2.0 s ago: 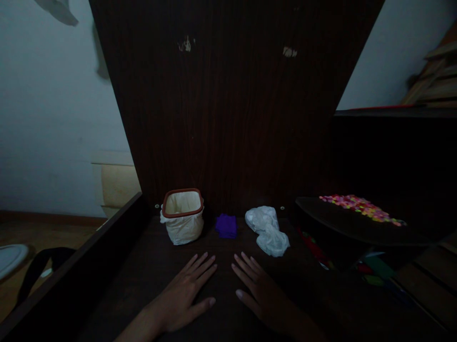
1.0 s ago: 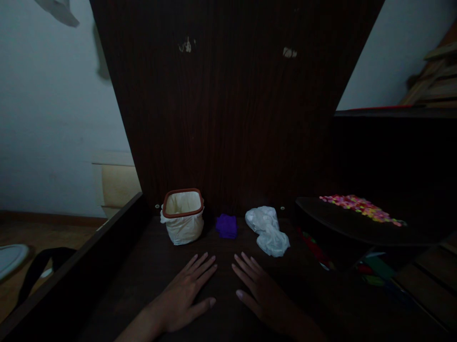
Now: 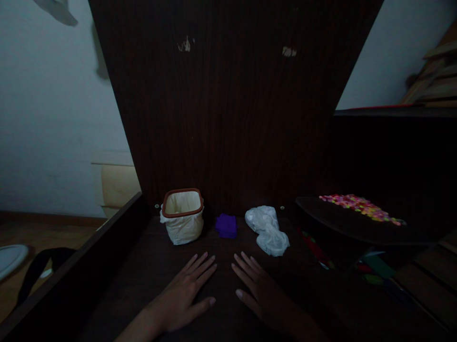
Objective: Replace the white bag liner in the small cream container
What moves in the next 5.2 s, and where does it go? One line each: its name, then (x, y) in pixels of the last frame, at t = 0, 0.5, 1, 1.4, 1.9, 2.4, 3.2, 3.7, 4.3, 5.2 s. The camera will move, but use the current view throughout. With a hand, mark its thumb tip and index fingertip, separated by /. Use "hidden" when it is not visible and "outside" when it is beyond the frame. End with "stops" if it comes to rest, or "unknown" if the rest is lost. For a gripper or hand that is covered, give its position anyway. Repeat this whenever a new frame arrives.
small cream container: (184, 218) (184, 218) (184, 218) (184, 218) (184, 218) (184, 218) (184, 218) (184, 218) (181, 218) (193, 273)
brown container rim ring: (183, 203) (183, 203) (183, 203) (183, 203) (183, 203) (183, 203) (183, 203) (183, 203) (182, 203) (195, 252)
white plastic bag liner: (183, 222) (183, 222) (183, 222) (183, 222) (183, 222) (183, 222) (183, 222) (183, 222) (179, 223) (193, 278)
right hand: (236, 292)/(229, 266) (236, 293)/(229, 266) (236, 294)/(229, 266) (235, 293)/(228, 265) (236, 293)/(229, 266) (235, 293)/(229, 266) (236, 293)/(229, 267) (203, 242)/(195, 233) (182, 220)/(179, 219) (197, 283)/(187, 288)

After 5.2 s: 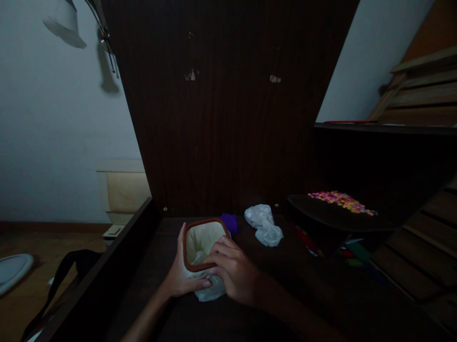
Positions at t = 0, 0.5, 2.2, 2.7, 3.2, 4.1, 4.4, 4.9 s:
small cream container: (206, 259) (221, 272) hidden (232, 280) stops
brown container rim ring: (206, 244) (221, 258) (232, 258) (240, 215) (228, 223) (182, 219) (187, 228) (187, 232)
white plastic bag liner: (206, 264) (221, 275) hidden (232, 283) (230, 284) (230, 284) (230, 284) (234, 281)
left hand: (207, 283)/(184, 225) (220, 299)/(207, 238) unknown
right hand: (210, 267)/(203, 270) (222, 290)/(214, 263) (242, 290)/(233, 241) (243, 242)/(242, 203) (229, 256)/(228, 207) (246, 240)/(256, 246) (246, 255)/(264, 266) (251, 243)/(267, 262)

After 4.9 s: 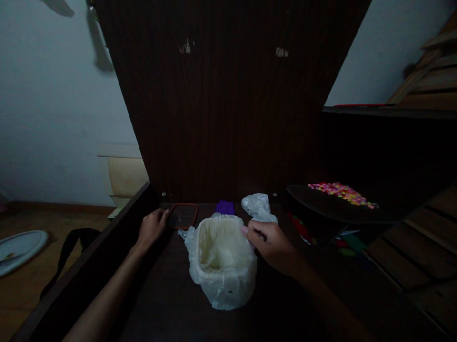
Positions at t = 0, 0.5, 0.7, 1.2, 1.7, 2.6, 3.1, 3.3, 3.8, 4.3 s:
white plastic bag liner: (223, 262) (222, 264) (222, 267) (222, 262) (228, 263) (224, 234) (214, 221) (218, 222) (225, 229) (226, 221)
left hand: (167, 212)/(169, 218) (191, 276)/(195, 264) (198, 280)/(203, 261) (200, 270)/(199, 265) (202, 273)/(192, 258) (159, 257)/(153, 238) (166, 190)/(165, 189) (190, 189)/(191, 189) (193, 212)/(193, 215) (195, 214)/(191, 201)
right hand: (243, 228)/(257, 246) (253, 276)/(242, 263) (240, 286)/(230, 263) (257, 263)/(249, 241) (269, 273)/(267, 245) (273, 204)/(275, 207) (237, 197)/(239, 197) (246, 202)/(246, 200) (249, 214)/(244, 205) (248, 194)/(235, 195)

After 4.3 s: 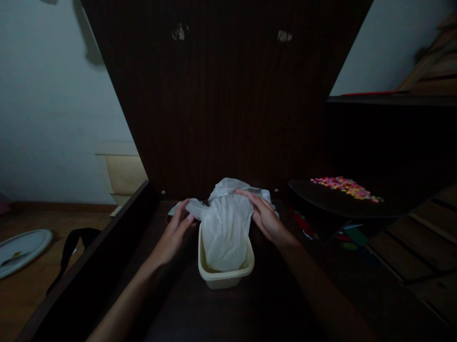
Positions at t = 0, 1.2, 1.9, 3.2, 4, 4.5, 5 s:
white plastic bag liner: (226, 219) (236, 192) (217, 185) (227, 191) (229, 188) (240, 181) (236, 195)
left hand: (194, 213)/(191, 199) (229, 183)/(229, 175) (220, 184)/(218, 178) unknown
right hand: (248, 192)/(235, 193) (240, 173)/(242, 174) (252, 173)/(233, 167) (222, 187)/(223, 175) (237, 169)/(228, 172) (239, 164)/(234, 165) (227, 184)/(227, 187)

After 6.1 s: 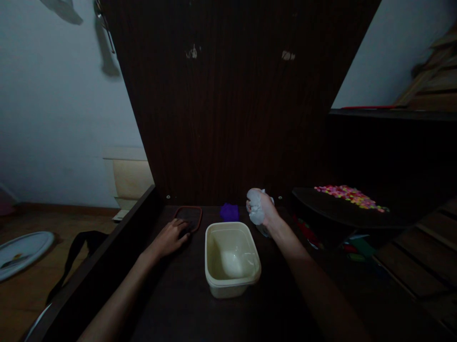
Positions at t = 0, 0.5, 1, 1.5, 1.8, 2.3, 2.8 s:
brown container rim ring: (187, 219) (181, 233) (181, 250) stops
white plastic bag liner: hidden (249, 214) (239, 206) (216, 197) (203, 197) (193, 204) (191, 209)
left hand: (187, 233)/(191, 227) (180, 249)/(183, 253) (189, 228)/(192, 222) (219, 207)/(217, 185) (206, 203)/(203, 189) (194, 208)/(197, 203) (185, 207)/(188, 206)

